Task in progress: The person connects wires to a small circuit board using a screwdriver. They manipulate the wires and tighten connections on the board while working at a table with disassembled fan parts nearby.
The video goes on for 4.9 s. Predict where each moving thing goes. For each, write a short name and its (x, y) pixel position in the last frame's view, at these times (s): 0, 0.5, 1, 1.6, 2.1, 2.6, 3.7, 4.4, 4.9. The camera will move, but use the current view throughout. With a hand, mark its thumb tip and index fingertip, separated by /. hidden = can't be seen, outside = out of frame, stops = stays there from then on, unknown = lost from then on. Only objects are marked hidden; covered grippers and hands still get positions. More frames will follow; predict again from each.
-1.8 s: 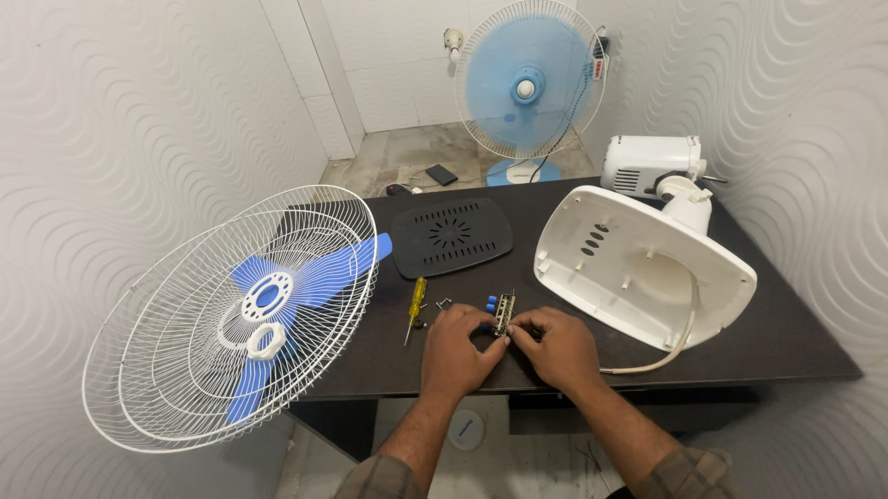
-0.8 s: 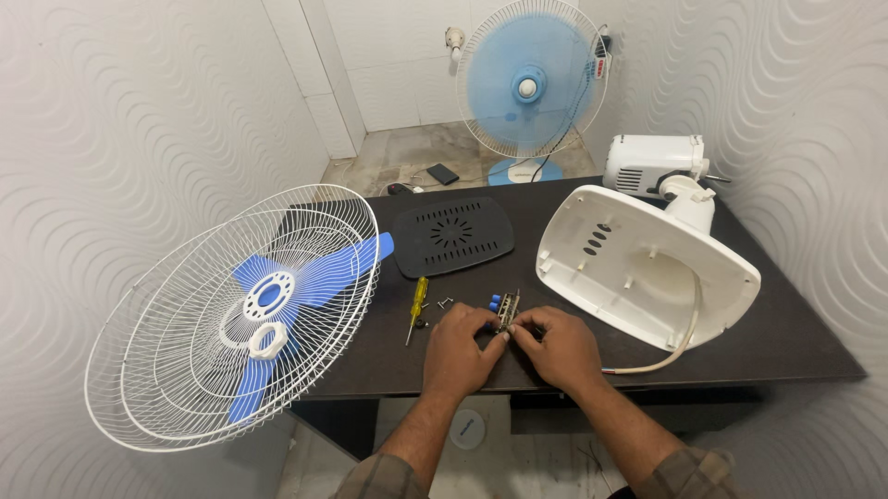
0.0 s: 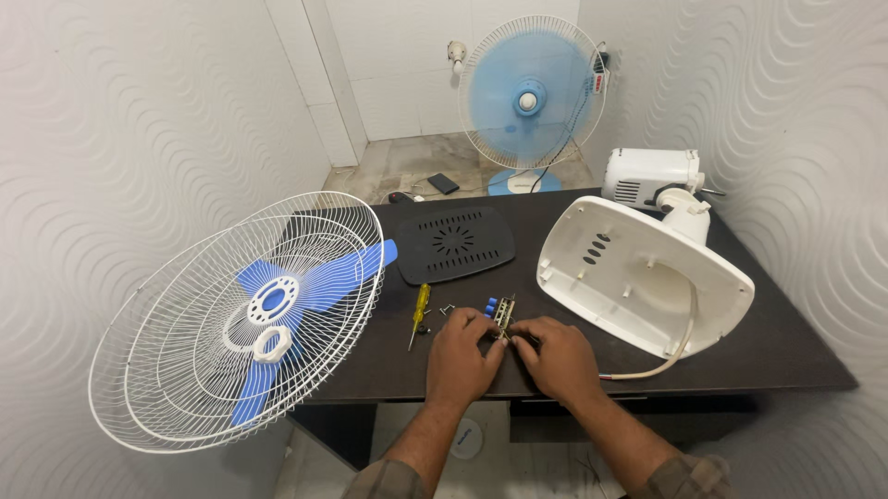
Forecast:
white cable with colored wires: (624, 376) (626, 375) (627, 376) (625, 372) (655, 367) (660, 366) (647, 375) (651, 367) (658, 365)
left hand: (503, 341)/(494, 330) (497, 335)/(493, 337) (503, 338)/(500, 332) (494, 338)/(489, 337) (493, 335)/(486, 336) (492, 331)/(485, 331) (490, 330)/(484, 332) (482, 327)/(477, 332) (484, 330)/(476, 331)
right hand: (515, 339)/(513, 328) (517, 338)/(516, 330) (517, 338)/(515, 330) (512, 341)/(509, 332) (537, 326)/(540, 320) (522, 339)/(523, 334) (538, 333)/(536, 327) (536, 339)/(540, 338) (559, 310)/(544, 299)

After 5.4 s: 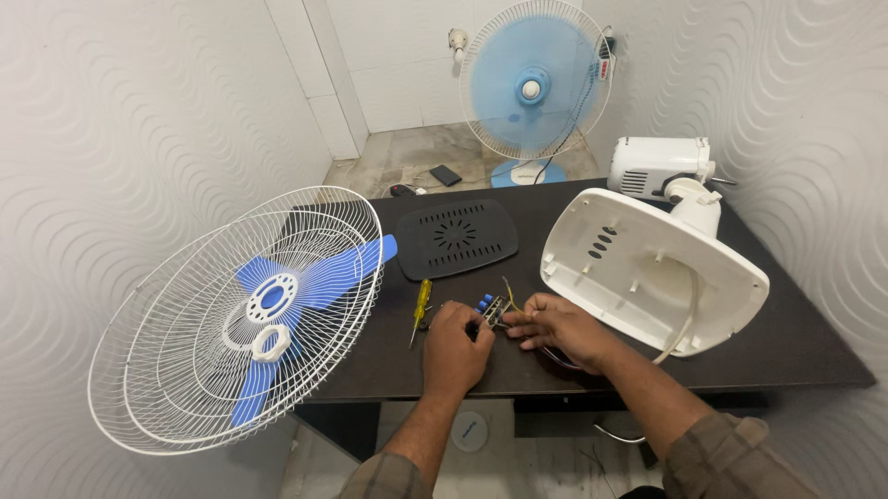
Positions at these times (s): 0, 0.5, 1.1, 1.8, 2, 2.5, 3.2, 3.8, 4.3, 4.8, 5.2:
white cable with colored wires: (659, 359) (649, 364) (647, 367) (656, 365) (654, 364) (658, 366) (626, 372) stops
left hand: (484, 326)/(478, 326) (485, 323)/(480, 324) (486, 323)/(480, 324) (488, 327)/(482, 324) (487, 324)/(482, 325) (489, 329)/(485, 318) (492, 326)/(489, 323) (493, 326)/(489, 326) (494, 327)/(488, 325) (493, 326)/(489, 327) (473, 312)/(474, 315)
right hand: (532, 309)/(527, 317) (529, 316)/(524, 324) (519, 349)/(535, 320) (521, 349)/(527, 323) (523, 350)/(530, 332) (523, 341)/(533, 330) (509, 338)/(512, 326) (516, 331)/(522, 327) stops

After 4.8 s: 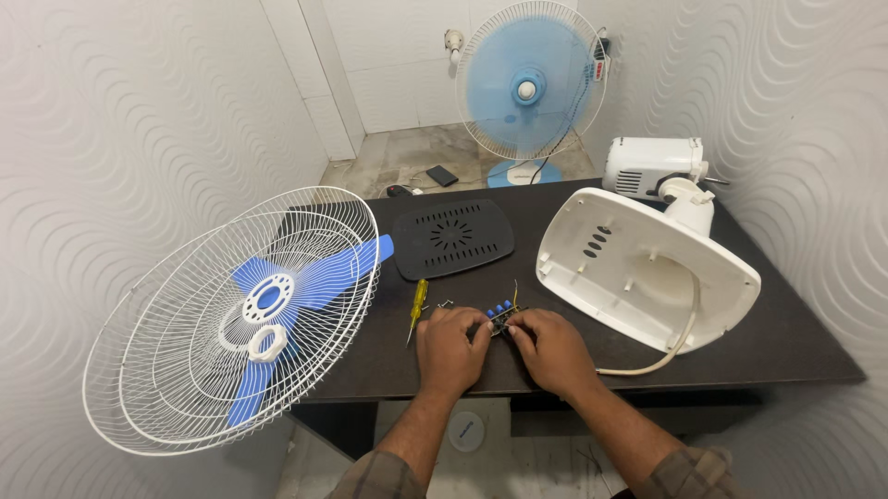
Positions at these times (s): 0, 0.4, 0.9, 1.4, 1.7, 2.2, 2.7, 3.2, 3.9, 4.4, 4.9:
yellow screwdriver: (416, 306) (416, 306) (415, 309) (418, 312) (405, 315) (431, 296) (441, 323) (444, 323) (443, 325) (429, 321) (405, 316)
left hand: (489, 326)/(486, 327) (470, 312)/(471, 315) (421, 326)/(405, 317) (420, 336)/(397, 316) (408, 336)/(399, 328) (447, 316)/(444, 315) (464, 323)/(452, 313) (467, 323)/(456, 316) (465, 325)/(455, 316) (452, 318)/(437, 310) (405, 307)/(417, 306)

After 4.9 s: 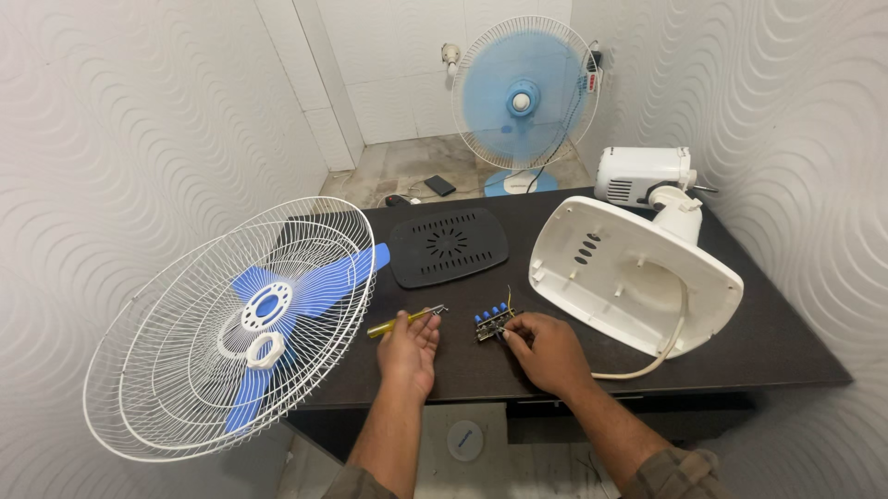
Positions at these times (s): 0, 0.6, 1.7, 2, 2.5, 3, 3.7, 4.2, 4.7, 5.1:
yellow screwdriver: (401, 322) (420, 321) (440, 319) stops
white cable with colored wires: (617, 376) (619, 375) (619, 377) (618, 376) (619, 373) (617, 377) (596, 380) (601, 383) stops
left hand: (402, 313)/(414, 312) (434, 315)/(432, 308) (483, 335)/(473, 324) (483, 335)/(480, 328) (481, 334)/(477, 330) (485, 335)/(478, 332) (483, 332)/(477, 325) (502, 350)/(487, 333) (511, 352)/(502, 336) (511, 353)/(498, 343)
right hand: (507, 334)/(509, 331) (507, 332)/(509, 327) (505, 336)/(507, 329) (507, 338)/(509, 333) (509, 335)/(512, 328) (506, 338)/(513, 334) (555, 312)/(554, 301) (552, 318)/(551, 306) (556, 316)/(552, 300) (569, 306)/(562, 303)

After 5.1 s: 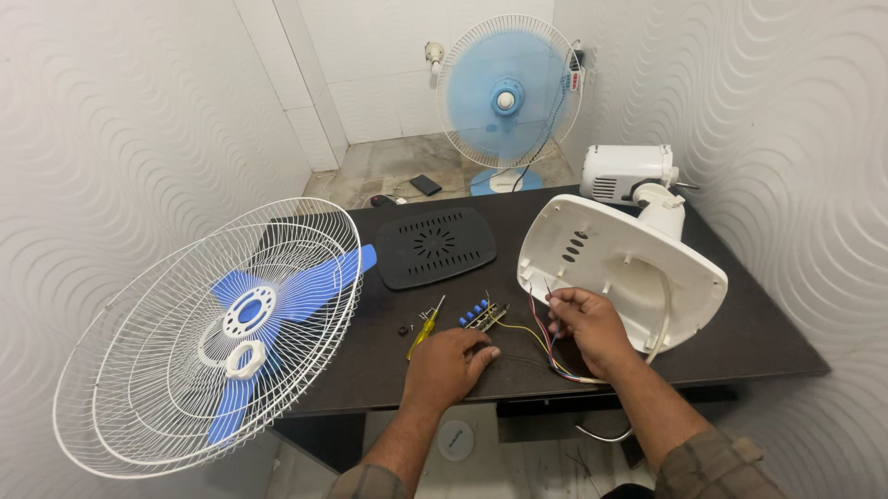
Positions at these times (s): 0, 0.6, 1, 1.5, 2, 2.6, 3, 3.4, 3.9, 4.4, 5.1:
white cable with colored wires: (591, 380) (583, 380) (582, 382) (582, 380) (586, 380) (589, 381) (574, 380) stops
left hand: (499, 352)/(486, 343) (496, 352)/(484, 343) (496, 351)/(482, 342) (494, 351)/(481, 342) (493, 351)/(482, 342) (494, 353)/(481, 343) (497, 359)/(479, 342) (497, 357)/(479, 342) (497, 359)/(477, 344) (500, 357)/(490, 334) (505, 356)/(490, 322)
right hand: (555, 304)/(548, 301) (526, 332)/(540, 325) (535, 331)/(531, 320) (539, 325)/(535, 314) (548, 325)/(543, 303) (536, 324)/(534, 291) (532, 336)/(531, 317) (519, 353)/(531, 346) (531, 322)/(535, 329) (535, 319)/(535, 323) (530, 329)/(528, 332)

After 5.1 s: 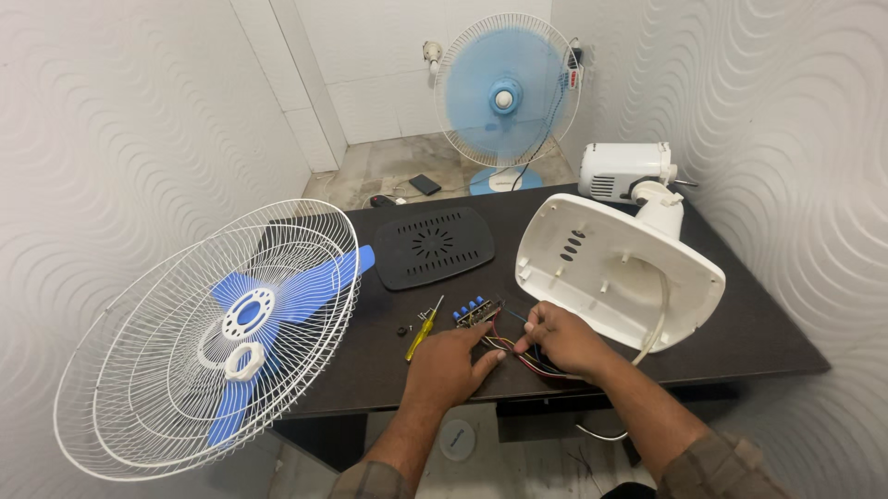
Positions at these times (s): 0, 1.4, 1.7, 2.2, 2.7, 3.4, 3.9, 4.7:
white cable with colored wires: (576, 377) (562, 374) (561, 370) (577, 369) (619, 367) (605, 372) stops
left hand: (505, 355)/(490, 322) (500, 367)/(491, 342) (500, 368)/(490, 345) (501, 365)/(491, 343) (501, 364)/(490, 340) (497, 361)/(490, 315) (476, 332)/(473, 326) (470, 334)/(458, 309)
right hand: (530, 328)/(529, 331) (529, 327)/(532, 331) (535, 319)/(542, 318) (537, 321)/(542, 318) (521, 321)/(525, 308) (506, 337)/(502, 326) (514, 336)/(508, 330) (498, 339)/(503, 331)

